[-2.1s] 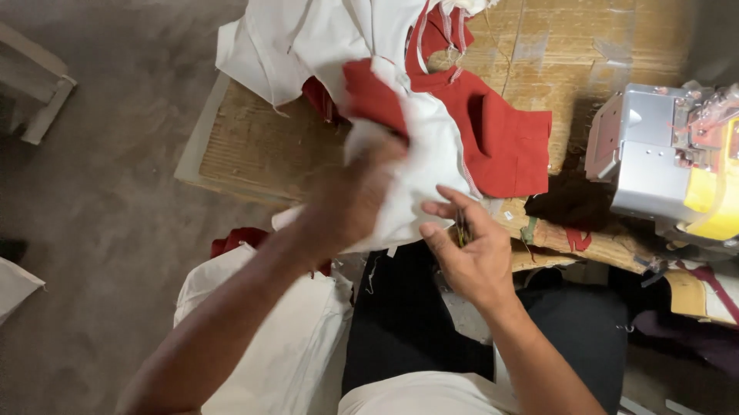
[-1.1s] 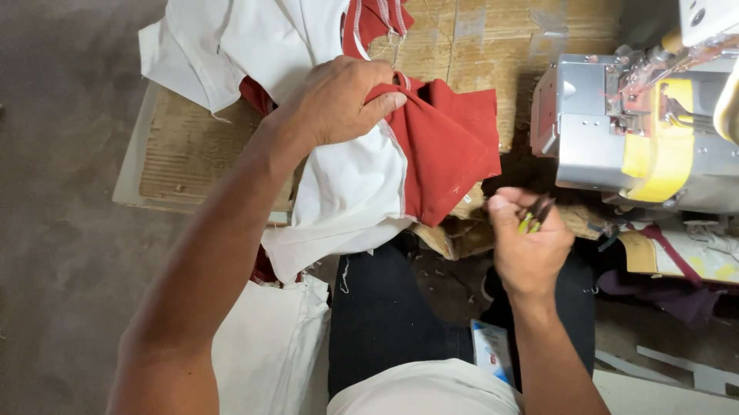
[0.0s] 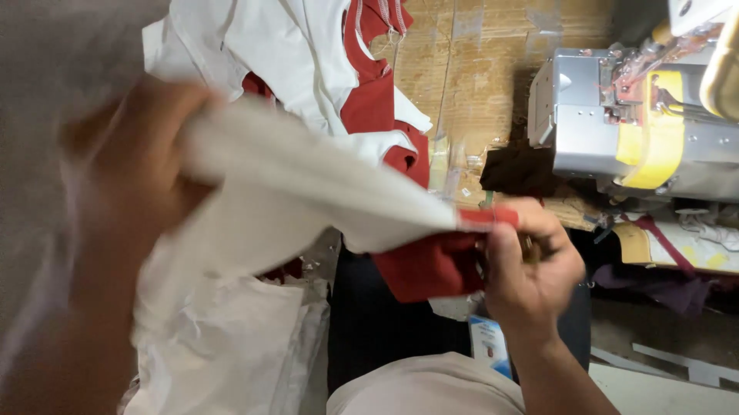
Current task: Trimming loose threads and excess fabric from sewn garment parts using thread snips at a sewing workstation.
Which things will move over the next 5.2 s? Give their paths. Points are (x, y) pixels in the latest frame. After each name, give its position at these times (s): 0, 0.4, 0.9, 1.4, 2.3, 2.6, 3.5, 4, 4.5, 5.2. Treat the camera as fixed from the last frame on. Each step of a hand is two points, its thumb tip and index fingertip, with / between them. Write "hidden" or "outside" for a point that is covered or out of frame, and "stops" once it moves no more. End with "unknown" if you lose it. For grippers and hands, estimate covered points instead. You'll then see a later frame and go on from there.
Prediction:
white shirt with red sleeves: (318, 190) (363, 105) (360, 116) (362, 118) (371, 128) (373, 132) (373, 133) stops
yellow-handled thread snips: (529, 247) (527, 192) (501, 214) (500, 177) (500, 197) stops
left hand: (204, 144)/(214, 96) (472, 195)/(469, 144) (425, 171)/(437, 161) (433, 183)/(445, 192) (459, 172)/(472, 184) (457, 172)/(471, 184) (456, 174)/(463, 192) (455, 174)/(469, 187) (455, 177)/(466, 191) (456, 177)/(467, 192)
right hand: (501, 225)/(486, 222) (486, 170)/(481, 179) (451, 194)/(481, 162) (463, 156)/(463, 163) (481, 186)/(497, 169) (481, 186)/(495, 172) (482, 189)/(496, 176) (478, 189)/(492, 177) (477, 191)/(490, 180) (483, 183)/(489, 173)

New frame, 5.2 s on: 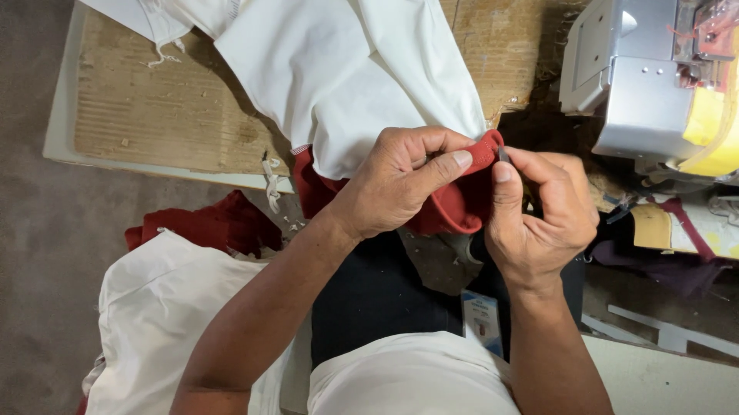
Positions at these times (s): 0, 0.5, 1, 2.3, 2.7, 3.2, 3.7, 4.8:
white shirt with red sleeves: (367, 98) (370, 102) (371, 103) (368, 100) (369, 99) (339, 37) (336, 56) (336, 77)
yellow-handled thread snips: (515, 179) (519, 186) (518, 183) (516, 179) (521, 221) (479, 179) (414, 227) (476, 186)
left hand: (470, 154)/(481, 173) (477, 150)/(491, 170) (482, 151)/(485, 176) (475, 144)/(483, 167) (474, 144)/(463, 173) (387, 124)/(402, 121) (425, 157)/(427, 101) (422, 183)/(449, 120)
right hand: (503, 163)/(510, 150) (500, 170)/(518, 159) (497, 166)/(517, 151) (496, 162)/(515, 150) (477, 222)/(516, 182) (460, 174)/(460, 147) (427, 216)/(415, 195) (460, 175)/(470, 152)

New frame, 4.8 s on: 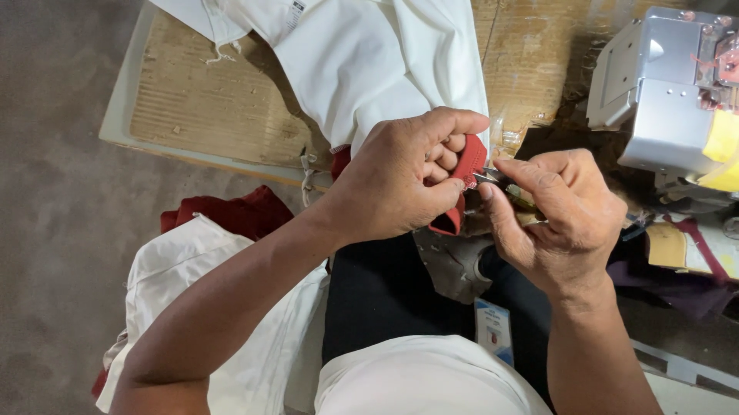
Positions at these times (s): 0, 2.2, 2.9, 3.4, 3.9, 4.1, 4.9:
white shirt with red sleeves: (387, 81) (418, 68) (415, 57) (421, 60) (430, 64) (427, 61) (422, 67)
yellow-handled thread snips: (506, 188) hidden hidden (617, 312) (533, 160) (554, 151) (538, 169)
left hand: (456, 182)/(485, 125) (402, 88)/(390, 93) (430, 135)/(456, 58) (447, 136)/(482, 43) (477, 143)/(521, 112) (487, 147)/(508, 109) (490, 146)/(475, 148)
right hand: (491, 177)/(502, 156) (688, 340)/(689, 334) unknown

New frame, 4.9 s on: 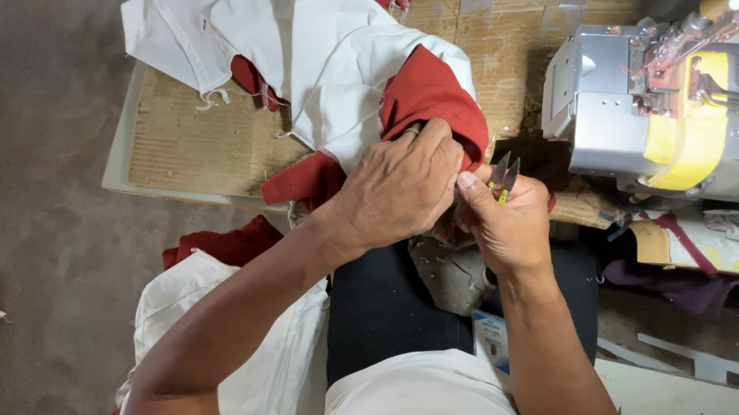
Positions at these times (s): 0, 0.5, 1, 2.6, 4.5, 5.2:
white shirt with red sleeves: (381, 98) (378, 100) (380, 101) (378, 102) outside (373, 79)
yellow-handled thread snips: (503, 181) (499, 181) (494, 188) (523, 212) hidden (424, 239)
left hand: (452, 164)/(437, 168) (448, 157)/(438, 162) (436, 145)/(431, 160) (392, 158)/(396, 168) (419, 60)/(401, 73) (367, 197)/(357, 189)
right hand: (462, 175)/(469, 200) (469, 176)/(467, 196) (463, 177)/(456, 201) (485, 191)/(477, 204) (673, 323)/(692, 308) (384, 242)/(395, 204)

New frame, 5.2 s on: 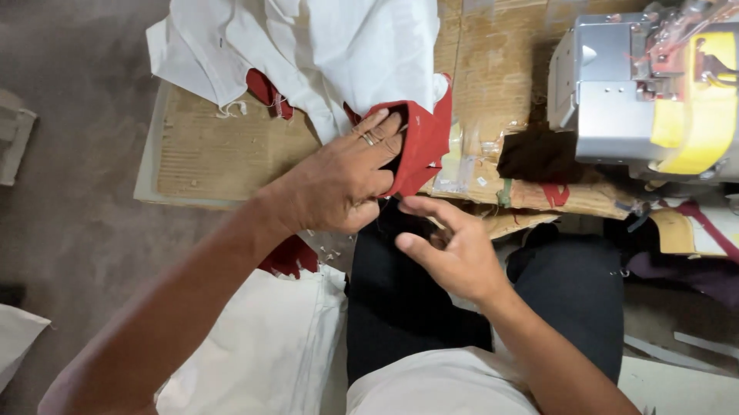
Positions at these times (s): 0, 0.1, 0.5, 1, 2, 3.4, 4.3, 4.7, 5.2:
white shirt with red sleeves: (381, 81) (385, 82) (385, 95) (386, 100) (384, 98) (385, 103) (389, 94) (389, 107) (399, 111)
yellow-handled thread snips: (439, 234) (426, 226) (577, 279) (594, 285) (625, 295) (615, 247) (503, 240) (467, 238) (511, 210)
left hand: (381, 195)/(370, 188) (380, 196)/(373, 188) (385, 173)/(371, 186) (396, 222)/(386, 209) (370, 185)/(388, 160) (386, 192)/(403, 197) (389, 173)/(401, 169) (426, 201)/(436, 198) (445, 188)/(433, 222)
right hand: (399, 238)/(408, 202) (381, 229)/(388, 203) (605, 256)/(600, 262) (658, 304)/(656, 293) (673, 277)/(681, 302) (700, 214)/(664, 189) outside (432, 221)/(442, 199) (474, 182)/(476, 181)

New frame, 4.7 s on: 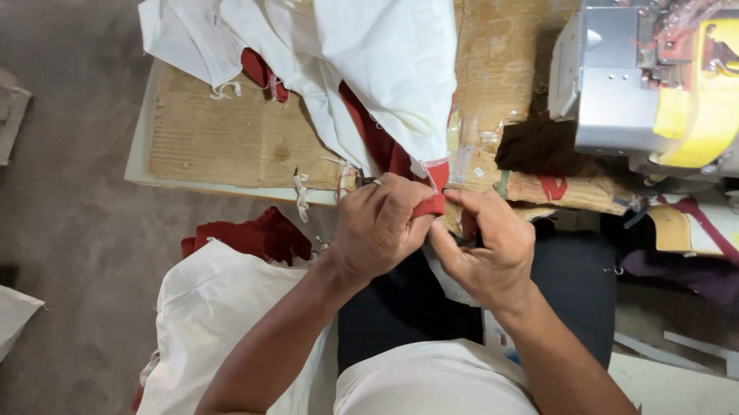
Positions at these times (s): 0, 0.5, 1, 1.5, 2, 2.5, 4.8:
white shirt with red sleeves: (393, 92) (403, 97) (404, 105) (413, 99) (410, 99) (408, 99) (404, 102)
yellow-handled thread snips: (468, 231) (514, 203) (502, 237) (494, 217) (527, 211) (516, 233) (516, 281)
left hand: (427, 192)/(438, 188) (447, 178)/(433, 214) (448, 170)/(428, 207) (474, 165)/(446, 190) (467, 150)/(443, 184) (469, 157)/(446, 188) (430, 143)/(417, 179)
right hand: (433, 213)/(444, 190) (478, 173)/(479, 172) (475, 195)/(474, 192) (482, 176)/(490, 185) (492, 168)/(494, 159) (487, 228)/(490, 239) (473, 275)/(503, 219)

